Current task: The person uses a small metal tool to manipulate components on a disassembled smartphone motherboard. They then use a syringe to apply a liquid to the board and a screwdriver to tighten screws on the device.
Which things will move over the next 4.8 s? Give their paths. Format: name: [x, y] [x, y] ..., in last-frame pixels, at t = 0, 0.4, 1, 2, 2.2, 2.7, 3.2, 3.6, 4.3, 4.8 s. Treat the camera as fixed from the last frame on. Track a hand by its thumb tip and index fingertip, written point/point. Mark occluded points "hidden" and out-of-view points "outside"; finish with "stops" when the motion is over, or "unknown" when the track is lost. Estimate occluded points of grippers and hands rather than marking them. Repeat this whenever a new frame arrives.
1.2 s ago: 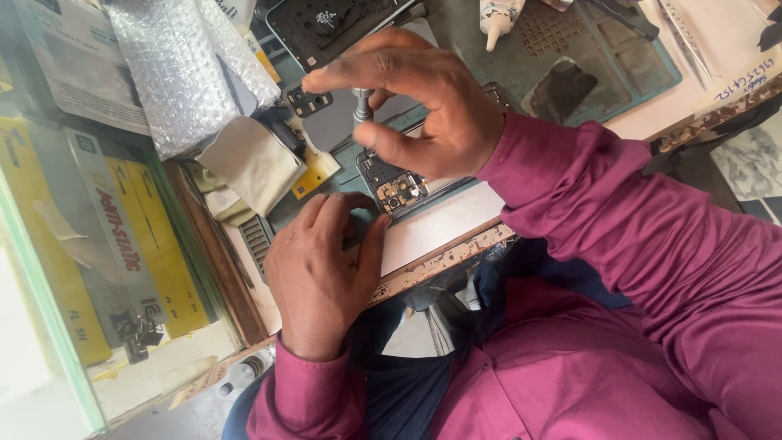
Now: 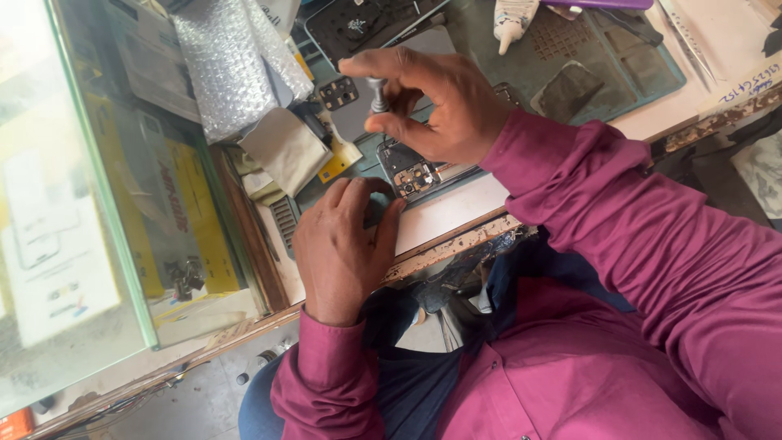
silver precision screwdriver: [380, 104] [382, 111] [382, 104] [401, 75] [403, 75] [398, 80] [395, 100] [394, 101] [399, 110] [404, 106]
right hand: [373, 124]/[353, 66] [376, 130]/[351, 79] [369, 131]/[351, 69] [379, 98]/[379, 16] [379, 96]/[380, 15] [373, 102]/[376, 19] [371, 133]/[366, 51] [370, 132]/[364, 50] [382, 126]/[361, 68] [385, 135]/[374, 98]

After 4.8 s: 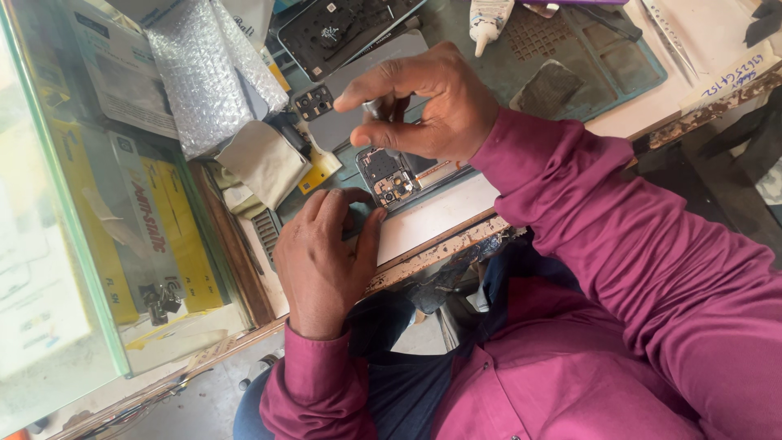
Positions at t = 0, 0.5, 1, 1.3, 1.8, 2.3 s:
right hand: [360, 144]/[346, 108] [360, 147]/[333, 103] [360, 154]/[343, 101] [363, 141]/[340, 104] [378, 117]/[341, 96] [388, 116]/[344, 95]

